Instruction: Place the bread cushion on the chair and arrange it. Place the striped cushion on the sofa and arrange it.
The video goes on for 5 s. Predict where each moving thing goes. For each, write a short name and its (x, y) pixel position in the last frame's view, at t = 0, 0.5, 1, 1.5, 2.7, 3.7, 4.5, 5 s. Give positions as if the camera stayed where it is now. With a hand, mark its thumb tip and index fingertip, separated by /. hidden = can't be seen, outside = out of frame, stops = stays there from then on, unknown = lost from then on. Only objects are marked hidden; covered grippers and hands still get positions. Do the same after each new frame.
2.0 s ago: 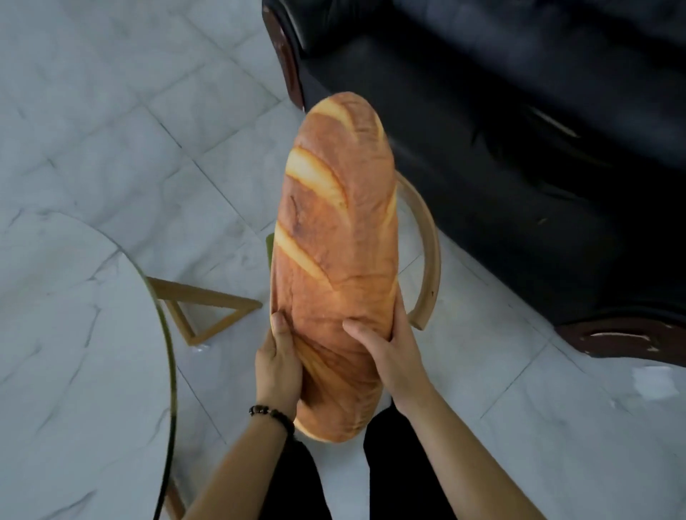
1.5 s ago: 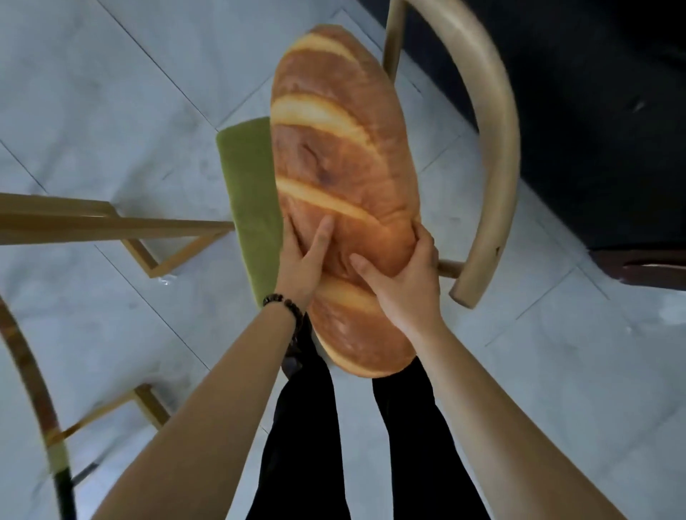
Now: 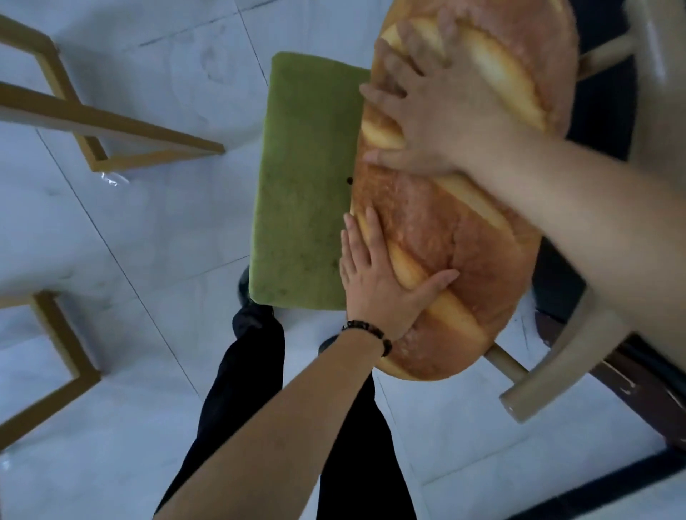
left hand: (454, 271)/(367, 207) (450, 272)/(368, 212) (445, 350)/(361, 281) (433, 352)/(362, 278) unknown

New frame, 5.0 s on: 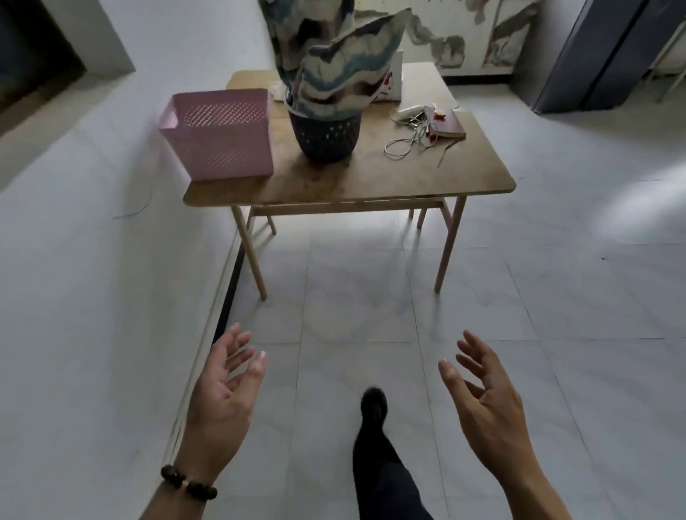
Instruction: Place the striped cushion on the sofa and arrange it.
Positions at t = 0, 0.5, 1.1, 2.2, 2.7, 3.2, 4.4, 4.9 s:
blue and cream wavy-striped cushion: (343, 75) (343, 75) (347, 62) (364, 55) (371, 16) outside (527, 226) outside
dark perforated basket with white rim: (325, 135) (325, 135) (325, 135) (340, 130) (350, 135) (349, 96) hidden hidden
left hand: (261, 356)/(243, 323) (280, 144)/(266, 132) (315, 41)/(312, 47) (344, 99)/(330, 124) (344, 107)/(330, 126) (337, 65)/(340, 76) (536, 168)/(562, 177) unknown
right hand: (444, 367)/(463, 329) (378, 142)/(391, 125) (326, 71)/(371, 40) (343, 63)/(383, 52) (369, 12)/outside outside (537, 173)/(569, 195) outside

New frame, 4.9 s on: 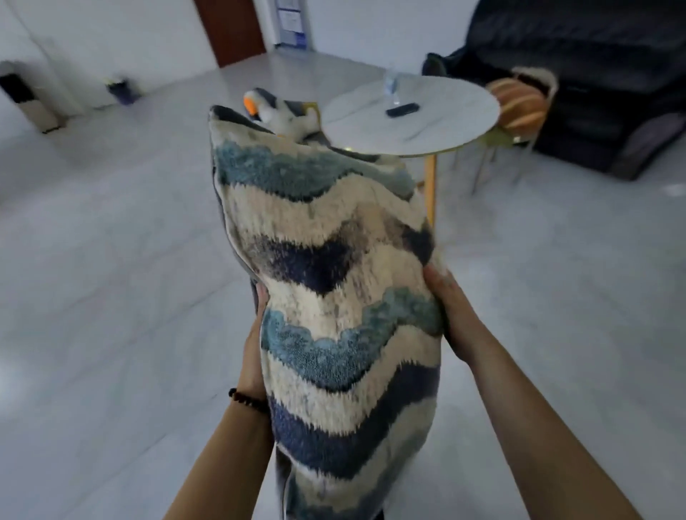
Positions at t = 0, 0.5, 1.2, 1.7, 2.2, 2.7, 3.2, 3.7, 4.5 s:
blue and cream wavy-striped cushion: (338, 316) (585, 145) (644, 34) outside outside outside outside (606, 17) (576, 74)
right hand: (419, 263)/(417, 256) outside outside outside outside outside outside (624, 25)/(630, 24) (589, 84)/(611, 70)

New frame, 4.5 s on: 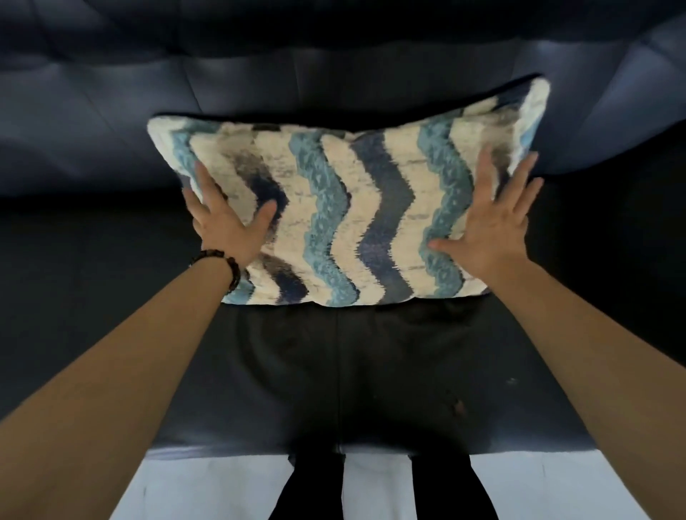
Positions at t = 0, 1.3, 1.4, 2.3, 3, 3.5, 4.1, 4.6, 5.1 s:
blue and cream wavy-striped cushion: (354, 212) (343, 170) (343, 167) (348, 160) (353, 164) (343, 172) (351, 176) (343, 168) (353, 172)
left hand: (276, 200)/(199, 164) (291, 179)/(261, 127) (290, 178)/(256, 124) (307, 167)/(267, 112) (245, 233)/(243, 233) (285, 238)/(249, 198) (308, 266)/(304, 191) (305, 230)/(268, 125) (316, 268)/(262, 222)
right hand: (430, 241)/(490, 148) (314, 206)/(314, 147) (351, 191)/(363, 117) (436, 242)/(454, 192) (365, 244)/(369, 209) (334, 261)/(321, 211) (373, 259)/(360, 194) (385, 240)/(391, 144) (456, 277)/(500, 219)

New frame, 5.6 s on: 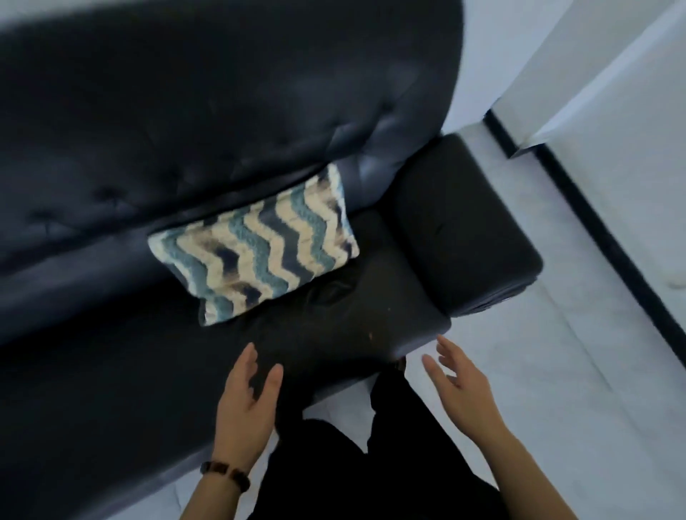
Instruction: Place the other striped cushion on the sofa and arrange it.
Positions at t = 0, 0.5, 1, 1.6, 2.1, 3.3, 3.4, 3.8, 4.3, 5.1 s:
left hand: (277, 365)/(253, 342) (477, 257)/(454, 215) outside outside outside unknown
right hand: (424, 358)/(435, 338) outside outside outside outside unknown

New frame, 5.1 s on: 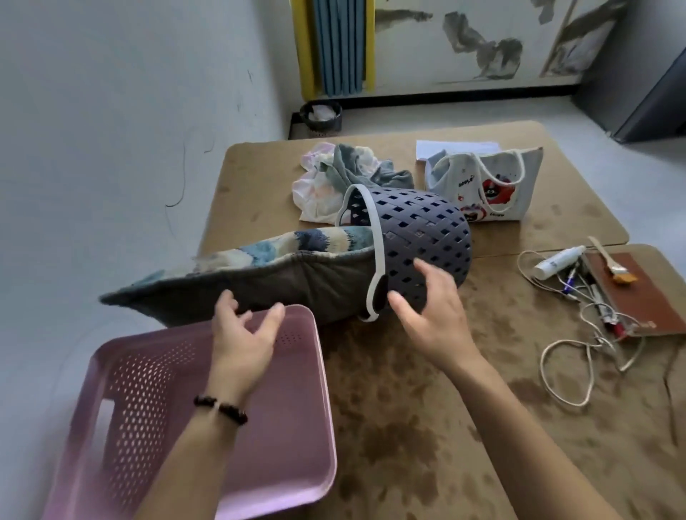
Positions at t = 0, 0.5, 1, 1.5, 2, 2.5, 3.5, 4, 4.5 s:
blue and cream wavy-striped cushion: (263, 279) (263, 275) (356, 275) (399, 249) (441, 119) (570, 108) hidden hidden hidden
dark perforated basket with white rim: (409, 249) (417, 247) (508, 290) (497, 300) (445, 334) (449, 364) (449, 364) hidden hidden
left hand: (277, 303)/(226, 285) (291, 240)/(225, 267) (355, 262)/(347, 264) (426, 241)/(402, 230) (442, 174)/(400, 131) (505, 144)/(504, 69) unknown
right hand: (391, 292)/(416, 259) (377, 251)/(418, 210) (470, 349)/(536, 322) (525, 360)/(562, 340) (510, 375)/(502, 375) outside/(640, 170) unknown

